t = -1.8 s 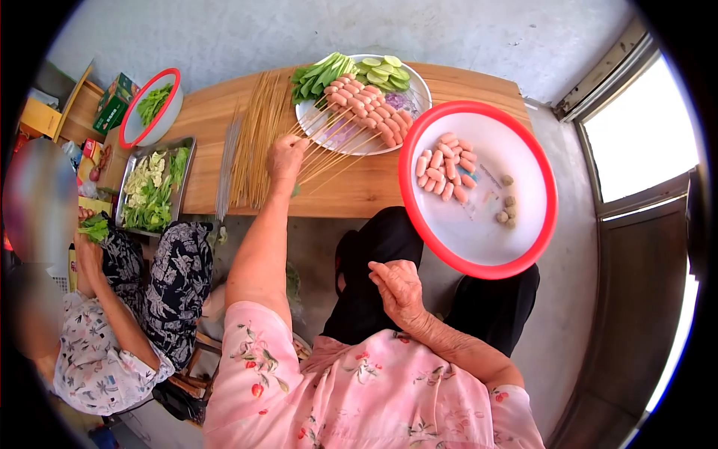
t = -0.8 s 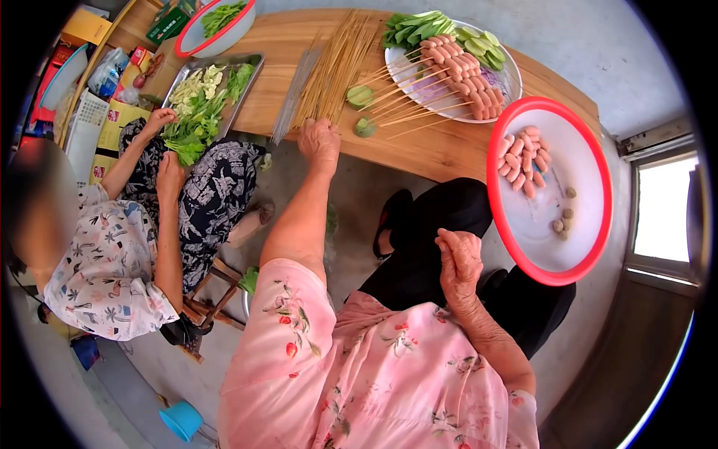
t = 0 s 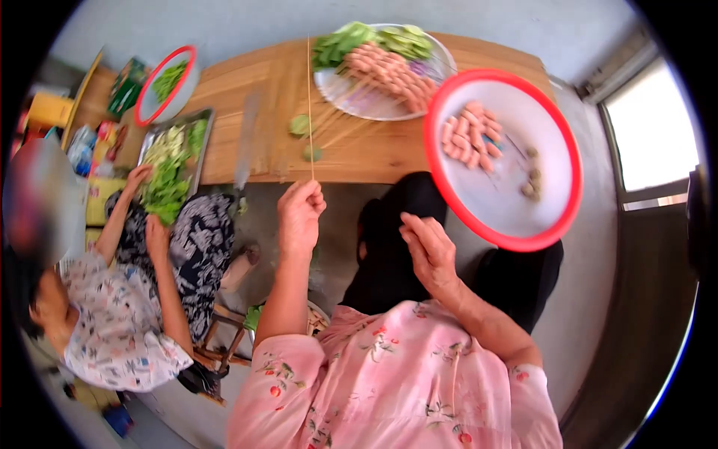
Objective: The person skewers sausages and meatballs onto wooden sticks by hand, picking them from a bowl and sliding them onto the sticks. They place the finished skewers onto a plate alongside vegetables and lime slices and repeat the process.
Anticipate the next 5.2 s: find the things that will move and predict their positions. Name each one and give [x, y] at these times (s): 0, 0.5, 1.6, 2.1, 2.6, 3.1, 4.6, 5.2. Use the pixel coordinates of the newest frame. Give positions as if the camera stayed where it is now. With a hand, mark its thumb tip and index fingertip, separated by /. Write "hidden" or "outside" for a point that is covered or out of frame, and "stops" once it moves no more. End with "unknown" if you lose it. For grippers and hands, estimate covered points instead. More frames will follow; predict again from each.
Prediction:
wooden skewer: [310, 112] [532, 212] [549, 196] [548, 201] [553, 210] [555, 217] [558, 236] [554, 229]
left hand: [311, 183]/[312, 186] [486, 276]/[483, 280] [471, 146]/[474, 141] [471, 153]/[476, 149] [477, 167]/[478, 162] [486, 194]/[490, 186] [485, 144]/[486, 147] [497, 156]/[494, 152]
right hand: [409, 233]/[410, 215] [506, 215]/[527, 196] [550, 175]/[534, 185] [542, 179]/[530, 189] [549, 186]/[536, 197] [558, 194]/[544, 200] [563, 225]/[549, 222] [557, 218]/[543, 214]

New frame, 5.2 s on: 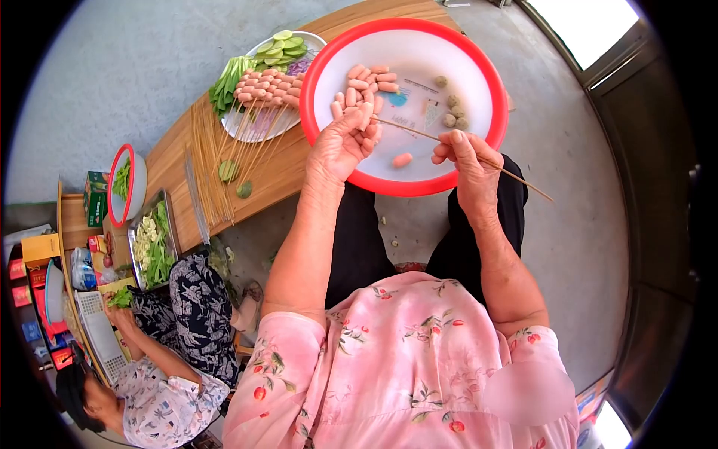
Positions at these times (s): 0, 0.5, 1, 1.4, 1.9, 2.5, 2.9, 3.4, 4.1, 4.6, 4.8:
wooden skewer: [462, 147] [470, 140] [475, 130] [473, 131] [459, 136] [455, 137] [451, 135] [451, 138] [467, 138] [470, 137] [464, 139]
small pink sausage: [365, 116] [409, 108] [416, 97] [416, 98] [397, 111] [390, 115] [390, 115] [388, 116] [409, 110] [411, 106] [402, 112]
small pink sausage: hidden hidden hidden [394, 123] [351, 106] [351, 107] [361, 108] [374, 114] [397, 106] [398, 102] [388, 108]
small pink sausage: hidden hidden hidden hidden hidden hidden hidden hidden [368, 118] [366, 113] [351, 104]
left hand: [360, 110]/[362, 108] [395, 120]/[393, 121] [399, 160]/[397, 157] [396, 118]/[396, 122] [341, 102]/[351, 101] [346, 101]/[349, 99] [361, 104]/[360, 101] [373, 107]/[377, 108] [377, 115]/[389, 100] [370, 112]/[373, 111] [350, 100]/[353, 102]
right hand: [455, 134]/[441, 138] [465, 127]/[452, 129] [488, 123]/[468, 123] [485, 122]/[467, 123] [466, 124]/[449, 129] [457, 126]/[442, 131] [453, 124]/[438, 131] [450, 125]/[437, 131] [465, 124]/[451, 127] stops

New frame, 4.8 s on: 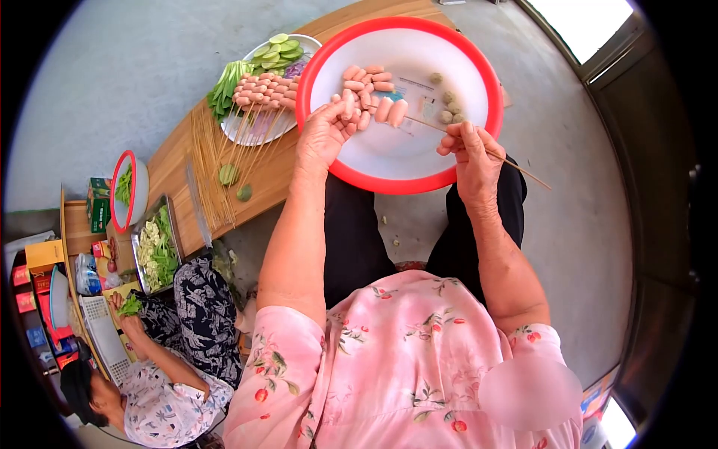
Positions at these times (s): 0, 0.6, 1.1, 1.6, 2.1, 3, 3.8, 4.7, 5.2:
wooden skewer: [461, 138] [460, 139] [453, 136] [455, 132] [464, 129] [454, 131] [452, 132] stops
small pink sausage: [397, 112] [392, 117] [389, 117] [399, 110] [412, 102] [397, 113] stops
small pink sausage: [383, 109] [379, 114] [374, 115] [386, 108] [400, 98] [384, 111] stops
small pink sausage: [347, 106] [359, 109] [362, 113] [373, 105] [389, 94] [371, 108] stops
small pink sausage: hidden hidden hidden hidden [344, 96] [350, 103] [356, 105] stops
left hand: [346, 102]/[349, 103] [355, 104]/[354, 105] [364, 106]/[361, 105] [364, 103]/[365, 100] [364, 115]/[361, 104] [347, 100]/[351, 98] [353, 104]/[354, 99] stops

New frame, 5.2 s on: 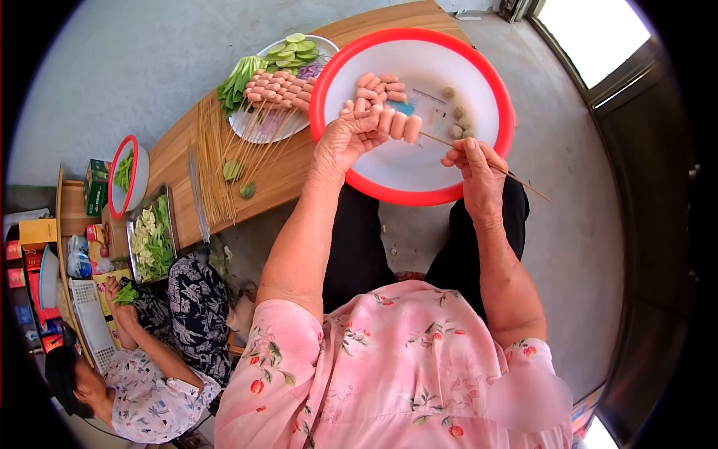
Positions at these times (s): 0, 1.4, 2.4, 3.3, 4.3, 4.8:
wooden skewer: [462, 148] [384, 157] [282, 178] [271, 113] [265, 136] [265, 136]
small pink sausage: [412, 129] [324, 147] [244, 155] [270, 92] hidden hidden
small pink sausage: [398, 126] [310, 145] [238, 146] [273, 85] hidden hidden
small pink sausage: [386, 121] [298, 143] [233, 139] [275, 78] hidden hidden
small pink sausage: [374, 117] [287, 138] [230, 133] [276, 73] hidden hidden
left hand: [374, 114]/[376, 109] [290, 131]/[298, 130] [268, 190]/[278, 185] [266, 126]/[271, 130] [224, 215]/[223, 215] [227, 210]/[228, 213]
right hand: [469, 140]/[454, 143] [453, 181]/[438, 182] [300, 246]/[297, 238] [316, 247]/[307, 243] stops

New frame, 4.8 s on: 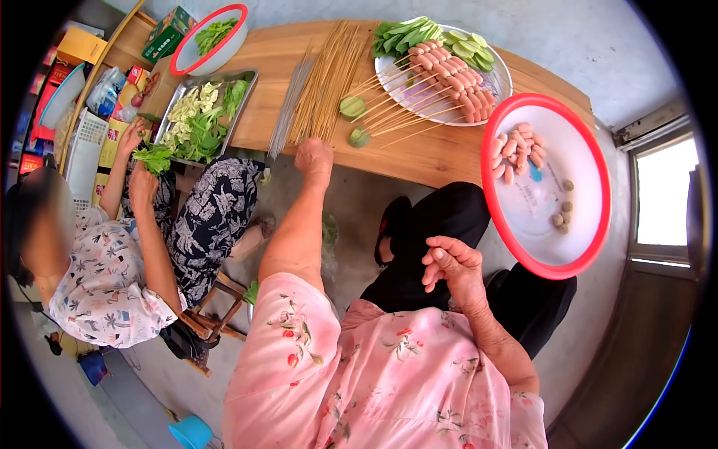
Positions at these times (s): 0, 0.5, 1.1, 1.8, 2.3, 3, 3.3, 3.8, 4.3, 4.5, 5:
white basin with red rim: [546, 185] [546, 185] [546, 185] [550, 184] [561, 172] stops
wooden skewer: [332, 90] [332, 95] [527, 247] [597, 296] [615, 276] [576, 201] [586, 207] [616, 182] [616, 185] [617, 187] [634, 180]
left hand: [323, 143]/[320, 147] [331, 149]/[329, 154] [477, 280]/[473, 283] [525, 267]/[526, 255] [563, 257]/[566, 244] [486, 119]/[484, 121] [488, 124]/[487, 126] [551, 154]/[545, 154] [537, 176]/[540, 170] [535, 175]/[534, 170] [562, 124]/[559, 137]
right hand: [438, 248]/[428, 241] [439, 256]/[430, 248] [515, 254]/[547, 228] [608, 296]/[606, 282] [622, 267]/[611, 253] [557, 182]/[554, 199] [571, 184]/[563, 196] [609, 153]/[596, 161] [610, 153]/[597, 157] [610, 154]/[598, 158] [634, 165]/[624, 161]

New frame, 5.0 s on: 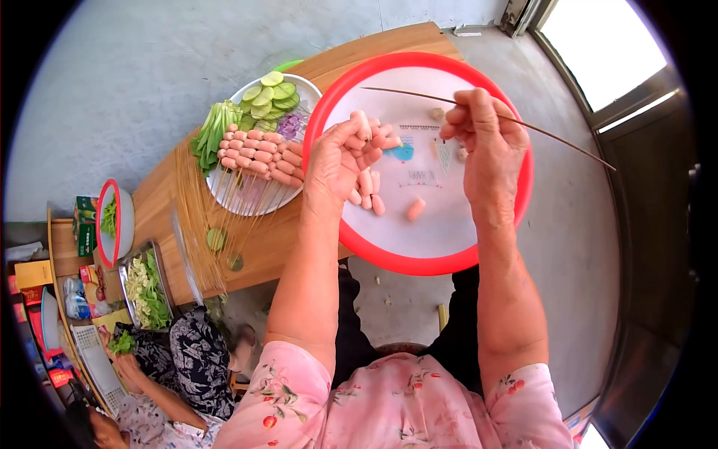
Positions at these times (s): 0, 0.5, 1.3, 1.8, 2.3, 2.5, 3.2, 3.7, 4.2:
wooden skewer: [491, 112] [500, 121] [481, 121] [467, 118] [459, 117] [452, 121] [467, 112] [471, 113] hidden
small pink sausage: [361, 125] [362, 118] [350, 115] [354, 112] [363, 116] [379, 119] [391, 106] [394, 105] hidden
left hand: [358, 120]/[373, 131] [354, 118]/[375, 125] [350, 116]/[356, 127] [344, 111]/[353, 133] [357, 115]/[363, 128] [371, 119]/[378, 128] [349, 112]/[351, 120] [349, 110]/[356, 108] [339, 100]/[357, 110]
right hand: [474, 92]/[456, 98] [511, 102]/[481, 114] [490, 101]/[463, 115] [495, 99]/[469, 112] [484, 100]/[462, 114] [473, 103]/[450, 117] [492, 98]/[466, 107] [494, 101]/[466, 108] unknown

